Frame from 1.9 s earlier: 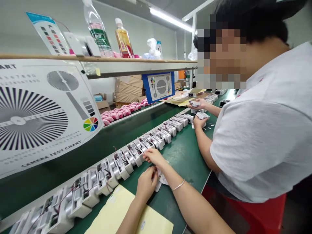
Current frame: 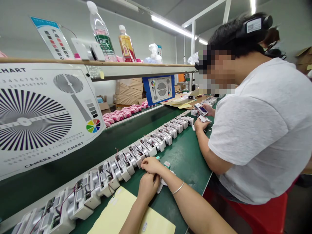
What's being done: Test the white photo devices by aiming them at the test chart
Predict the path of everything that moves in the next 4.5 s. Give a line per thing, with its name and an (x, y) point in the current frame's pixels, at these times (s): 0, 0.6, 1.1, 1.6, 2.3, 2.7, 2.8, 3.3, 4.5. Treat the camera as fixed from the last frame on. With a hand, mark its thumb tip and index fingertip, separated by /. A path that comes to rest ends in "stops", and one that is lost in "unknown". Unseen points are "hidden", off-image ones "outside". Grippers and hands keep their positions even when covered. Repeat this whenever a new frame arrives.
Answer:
white compact digital camera: (201, 109) (201, 109) (201, 109) (201, 109) (201, 109) (201, 109) (201, 109) (201, 109) (154, 138)
left hand: (156, 174)/(158, 177) (156, 174)/(158, 177) (156, 174)/(158, 177) (156, 174)/(158, 176) (156, 174)/(158, 176) (156, 174)/(158, 176) (156, 174)/(158, 176) (157, 174)/(158, 176) (149, 163)/(141, 155)
right hand: (139, 166)/(140, 165) (139, 166)/(141, 165) (139, 166)/(140, 165) (140, 166)/(141, 165) (139, 166)/(141, 165) (139, 166)/(140, 165) (139, 166)/(140, 166) (139, 166)/(141, 165) (165, 136)/(166, 135)

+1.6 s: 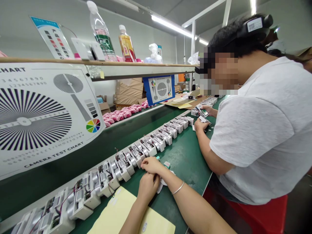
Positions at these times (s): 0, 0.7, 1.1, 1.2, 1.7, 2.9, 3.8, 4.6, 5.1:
white compact digital camera: (202, 111) (202, 111) (202, 111) (202, 111) (202, 111) (159, 138) outside outside outside
left hand: (156, 174)/(158, 176) (156, 174)/(158, 176) (156, 174)/(158, 176) (156, 174)/(158, 176) (157, 174)/(158, 177) (149, 163)/(141, 155) outside outside outside
right hand: (140, 166)/(141, 165) (140, 166)/(141, 166) (139, 166)/(140, 166) (139, 167)/(140, 166) (139, 166)/(141, 166) (165, 137)/(166, 135) outside/(88, 224) (113, 212)/(103, 193) (110, 218)/(109, 192)

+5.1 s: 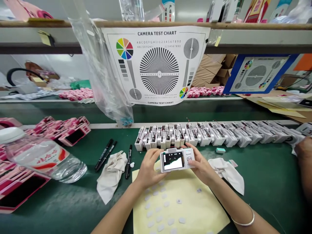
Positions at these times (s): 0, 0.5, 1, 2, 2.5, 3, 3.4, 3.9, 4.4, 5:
right hand: (188, 161)/(186, 144) (187, 161)/(186, 146) (187, 162)/(187, 146) (188, 159)/(187, 150) stops

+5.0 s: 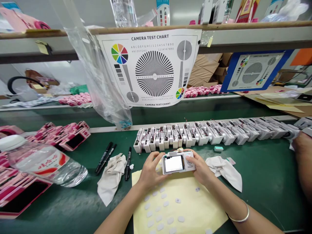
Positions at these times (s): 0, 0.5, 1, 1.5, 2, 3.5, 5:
white compact digital camera: (178, 163) (178, 163) (177, 162) (177, 162) (177, 161) (176, 169) (186, 193)
left hand: (168, 171)/(165, 154) (169, 171)/(166, 154) (167, 170)/(165, 153) (168, 170)/(164, 153) (167, 170)/(164, 153) (167, 178)/(173, 158) unknown
right hand: (185, 157)/(184, 151) (185, 157)/(184, 151) (186, 155)/(184, 150) (185, 154)/(183, 148) (186, 154)/(184, 149) (183, 163)/(180, 158) (220, 173)/(206, 170)

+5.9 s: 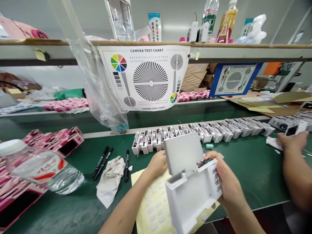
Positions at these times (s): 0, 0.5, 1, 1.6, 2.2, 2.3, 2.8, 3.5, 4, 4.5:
white compact digital camera: (194, 192) (252, 215) (211, 204) (180, 190) outside outside hidden hidden hidden hidden
right hand: (214, 160)/(205, 161) (209, 172)/(191, 172) (207, 170)/(198, 175) (193, 169)/(191, 171) (234, 228)/(235, 217) outside (246, 206)/(238, 194) unknown

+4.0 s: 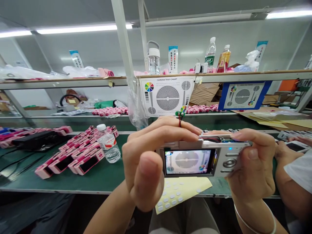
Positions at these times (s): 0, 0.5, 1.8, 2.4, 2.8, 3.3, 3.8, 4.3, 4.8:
white compact digital camera: (201, 159) (206, 162) (201, 160) (201, 159) (199, 155) (181, 139) (179, 148) stops
right hand: (252, 150)/(243, 137) (254, 152)/(248, 141) (246, 149)/(239, 140) (245, 149)/(235, 141) (235, 144)/(226, 137) (190, 135)/(189, 132) (183, 149)/(183, 141) stops

